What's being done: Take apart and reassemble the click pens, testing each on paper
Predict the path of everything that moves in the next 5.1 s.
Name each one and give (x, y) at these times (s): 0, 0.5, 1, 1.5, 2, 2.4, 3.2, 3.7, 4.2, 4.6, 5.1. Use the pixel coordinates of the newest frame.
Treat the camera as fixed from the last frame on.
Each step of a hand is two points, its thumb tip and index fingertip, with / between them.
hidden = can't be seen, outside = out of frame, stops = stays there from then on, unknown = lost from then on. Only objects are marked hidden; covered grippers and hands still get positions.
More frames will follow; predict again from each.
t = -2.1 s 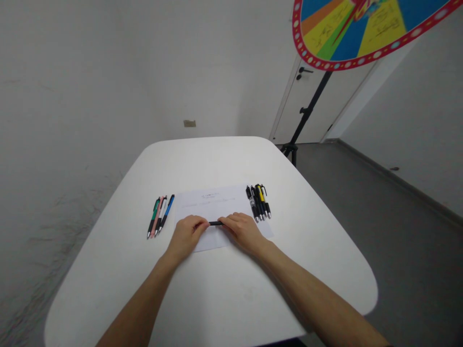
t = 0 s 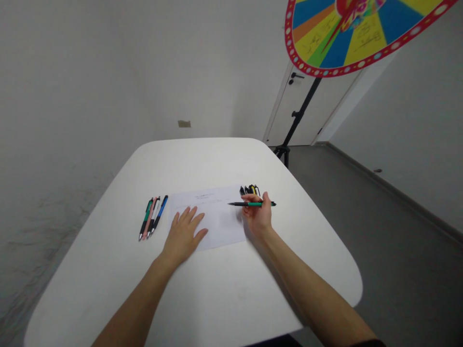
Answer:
green click pen with black grip: (251, 204) (250, 194) (247, 195) (247, 196) (263, 192) (272, 194) (275, 193) (264, 192) (253, 191) (254, 192) (253, 200)
right hand: (262, 188)/(247, 197) (241, 192)/(245, 195) (239, 195)/(242, 199) (239, 196)/(242, 200) (248, 186)/(253, 192) (280, 177)/(270, 192) (285, 178)/(273, 186) (260, 181)/(255, 187) (252, 195)/(251, 191) (254, 193)/(252, 192) (247, 194)/(245, 197)

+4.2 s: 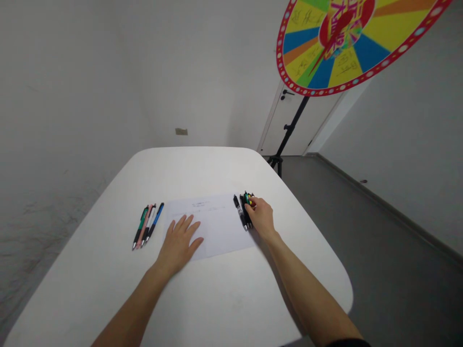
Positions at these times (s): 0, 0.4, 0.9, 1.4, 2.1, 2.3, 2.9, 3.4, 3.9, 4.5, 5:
blue click pen: (155, 221) (155, 221) (155, 221) (160, 220) (206, 235) (206, 236) (213, 236) (218, 232) (213, 231) stops
left hand: (200, 237)/(200, 223) (199, 238)/(199, 224) (174, 221)/(169, 217) (163, 221)/(156, 224) (202, 236)/(200, 232) (201, 236)/(199, 234) (202, 238)/(200, 244) (203, 235)/(201, 232) (202, 236)/(202, 234) (203, 237)/(202, 236) (205, 240)/(202, 233)
right hand: (248, 204)/(246, 200) (249, 201)/(248, 201) (243, 202)/(241, 205) (223, 217)/(223, 220) (212, 223)/(212, 227) (215, 224)/(219, 228) (212, 229)/(215, 233) stops

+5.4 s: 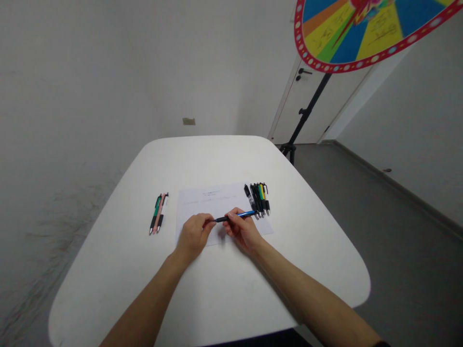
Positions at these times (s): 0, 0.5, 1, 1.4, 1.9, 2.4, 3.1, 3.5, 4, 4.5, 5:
blue click pen: (233, 217) (234, 217) (236, 216) (240, 212) (241, 213) (240, 212) (239, 217) (240, 212) stops
silver cone pen tip: hidden hidden hidden (213, 219) (197, 216) (197, 218) hidden hidden hidden hidden hidden
left hand: (212, 221)/(213, 223) (214, 223)/(214, 224) (216, 224)/(216, 222) (213, 221)/(214, 220) (197, 217)/(198, 221) (197, 217)/(198, 218) (214, 222)/(214, 222) (211, 220)/(211, 223) (205, 216)/(205, 219) (203, 220)/(200, 226) (200, 218)/(197, 221)
right hand: (229, 213)/(229, 218) (228, 213)/(229, 218) (223, 221)/(226, 217) (227, 215)/(227, 213) (226, 215)/(227, 214) (226, 215)/(226, 214) (223, 220)/(222, 216) (226, 215)/(226, 214) (232, 209)/(233, 208) (232, 209)/(233, 208) unknown

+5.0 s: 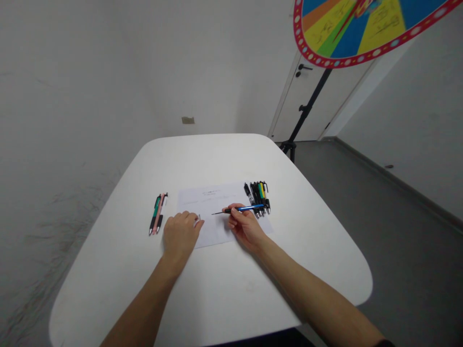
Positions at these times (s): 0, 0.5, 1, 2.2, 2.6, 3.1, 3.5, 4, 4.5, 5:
blue click pen: (242, 209) (241, 210) (243, 209) (243, 209) (242, 208) (224, 207) (219, 202) (227, 205) (222, 201) (228, 203)
thin ink refill: (218, 214) (218, 217) (210, 211) (207, 211) (203, 215) stops
left hand: (200, 218)/(196, 220) (212, 221)/(214, 219) (197, 210)/(198, 210) (210, 227)/(211, 233) (197, 214)/(198, 208) (191, 212)/(193, 209) (192, 213)/(194, 211) (188, 213)/(195, 208) (185, 212)/(190, 209) (190, 212)/(192, 208)

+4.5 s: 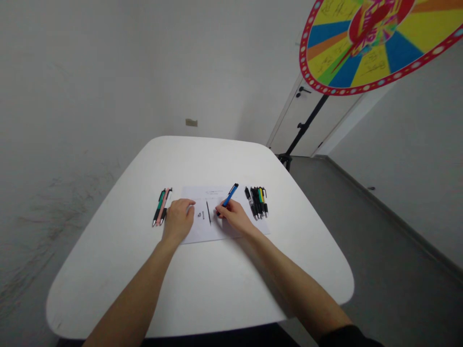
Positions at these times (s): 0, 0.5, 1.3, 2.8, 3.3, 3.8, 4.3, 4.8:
blue click pen: (228, 200) (234, 201) (243, 201) (229, 208) (231, 213) (231, 213) (232, 208) (243, 199)
left hand: (192, 206)/(196, 204) (198, 207)/(199, 203) (213, 213)/(214, 211) (192, 208)/(192, 203) (192, 209)/(193, 203) (204, 208)/(202, 202) (221, 216)/(218, 210) (215, 209)/(214, 209)
right hand: (217, 208)/(219, 208) (224, 207)/(228, 203) (238, 199)/(238, 200) (230, 212)/(228, 204) (235, 203)/(233, 199) (231, 209)/(234, 213) (229, 212)/(234, 216) (241, 199)/(239, 209)

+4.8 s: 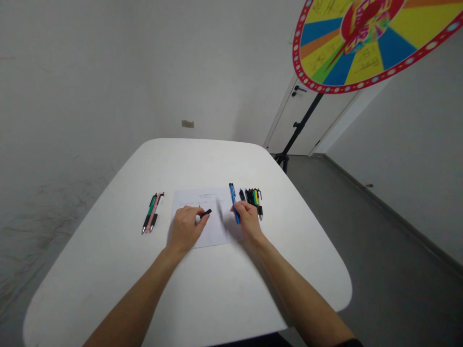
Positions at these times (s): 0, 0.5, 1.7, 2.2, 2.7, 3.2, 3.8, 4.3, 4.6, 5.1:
blue click pen: (235, 203) (235, 207) (235, 207) (236, 206) (235, 206) (230, 209) stops
left hand: (206, 214)/(205, 214) (209, 218)/(209, 218) (205, 218)/(201, 208) (207, 222)/(204, 221) (205, 219)/(205, 220) (206, 215)/(206, 216) (209, 217)/(209, 219) (215, 222)/(210, 223) (210, 219)/(201, 210) (207, 221)/(204, 219)
right hand: (233, 203)/(231, 213) (231, 208)/(231, 207) (228, 206)/(228, 206) (231, 205)/(231, 205) (230, 205)/(231, 205) (224, 209)/(225, 211) (224, 210)/(224, 210) (222, 212)/(222, 213) (224, 209)/(224, 211) (226, 208)/(226, 210)

